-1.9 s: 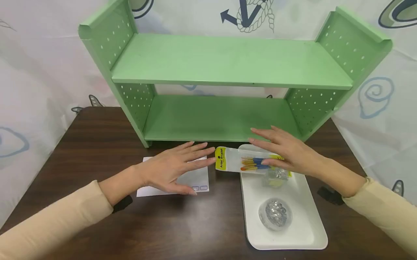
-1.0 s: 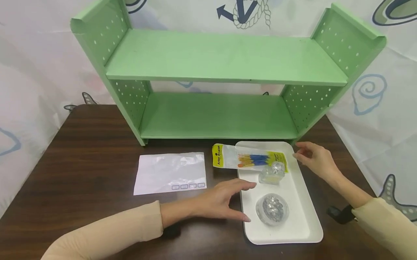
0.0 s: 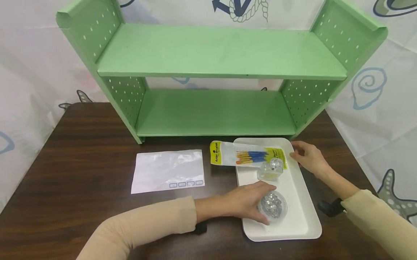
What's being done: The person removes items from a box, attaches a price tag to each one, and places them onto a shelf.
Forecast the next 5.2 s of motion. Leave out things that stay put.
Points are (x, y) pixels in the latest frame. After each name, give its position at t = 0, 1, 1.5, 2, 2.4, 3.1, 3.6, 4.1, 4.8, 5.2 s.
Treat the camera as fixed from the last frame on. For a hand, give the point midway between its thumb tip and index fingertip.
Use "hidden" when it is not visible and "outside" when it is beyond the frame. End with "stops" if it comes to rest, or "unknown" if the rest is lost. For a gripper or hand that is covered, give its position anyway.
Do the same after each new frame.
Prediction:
round clear plastic jar of metal pins: (272, 206) (273, 204) (251, 191) (207, 193) (194, 197) (185, 203) (183, 204) stops
left hand: (267, 204) (265, 203) (244, 191) (201, 192) (188, 197) (179, 203) (177, 204) (176, 206) (175, 203) (151, 163)

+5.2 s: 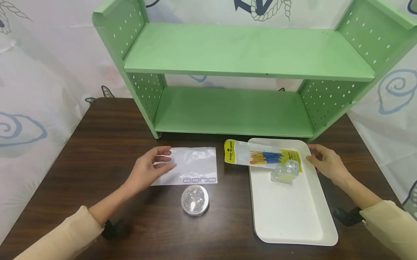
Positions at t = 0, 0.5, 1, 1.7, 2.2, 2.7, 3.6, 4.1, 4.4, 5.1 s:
white sticker sheet: (182, 165) (182, 165) (182, 165) (182, 165) (183, 166) (182, 166) (185, 165) (188, 163) (189, 163) (191, 160)
left hand: (168, 158) (150, 148) (152, 152) (152, 152) (152, 153) (153, 153) (154, 154) (156, 152) (156, 151) (156, 148)
right hand: (302, 151) (302, 152) (302, 152) (317, 139) (247, 139) (214, 147) (214, 149) (213, 151) (215, 151) (216, 148)

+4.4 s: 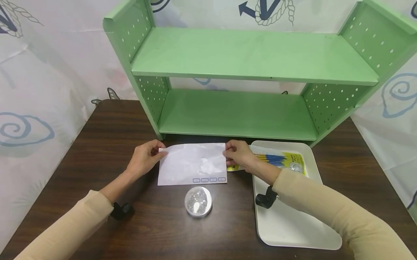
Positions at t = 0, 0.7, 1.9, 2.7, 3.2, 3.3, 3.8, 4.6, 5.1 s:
white sticker sheet: (193, 164) (195, 162) (196, 143) (199, 146) (200, 146) stops
small blue-bordered price tag: (197, 180) (198, 177) (207, 157) (211, 155) (211, 155) (211, 155) (213, 155) (213, 157) (213, 159)
left hand: (160, 152) (160, 149) (160, 141) (164, 144) stops
right hand: (218, 153) (220, 150) (207, 158) (206, 154) (206, 155) (207, 154) (208, 155) (209, 157) (209, 158)

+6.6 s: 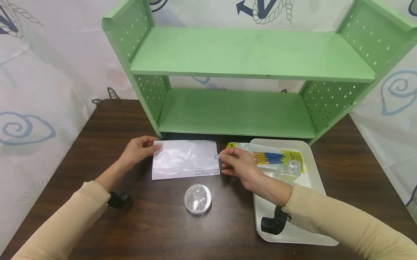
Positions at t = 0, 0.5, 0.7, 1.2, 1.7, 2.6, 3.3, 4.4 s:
small blue-bordered price tag: (218, 156) (217, 157) (216, 158) (217, 162) (213, 174) (203, 206) (200, 212) (201, 207)
left hand: (155, 145) (171, 148) (194, 156) (208, 164) (204, 177) (192, 208) (188, 216) (190, 209)
right hand: (215, 155) (215, 156) (214, 157) (214, 161) (211, 175) (203, 206) (199, 213) (200, 207)

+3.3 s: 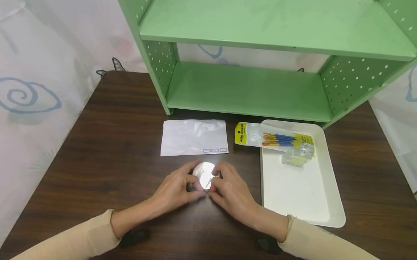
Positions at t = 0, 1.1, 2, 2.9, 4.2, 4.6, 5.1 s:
round clear plastic jar of metal pins: (205, 176) (205, 176) (205, 176) (205, 176) (212, 170) stops
left hand: (196, 195) (198, 188) (197, 187) (197, 187) (198, 171) stops
right hand: (206, 193) (208, 187) (206, 174) (206, 170) (240, 141) (361, 86) (395, 79)

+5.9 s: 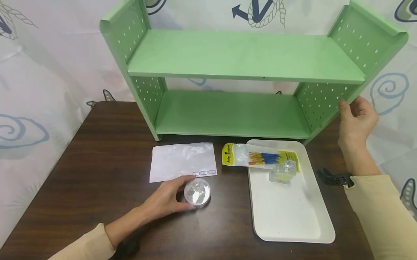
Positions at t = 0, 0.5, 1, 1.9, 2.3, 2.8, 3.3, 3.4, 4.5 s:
round clear plastic jar of metal pins: (197, 193) (200, 194) (212, 168) (275, 66) (288, 54) (293, 54) stops
small blue-bordered price tag: hidden hidden (222, 182) (283, 73) (296, 62) stops
left hand: (190, 193) (192, 194) (204, 167) (264, 59) (278, 47) (286, 50) (282, 45) (282, 45) (274, 47)

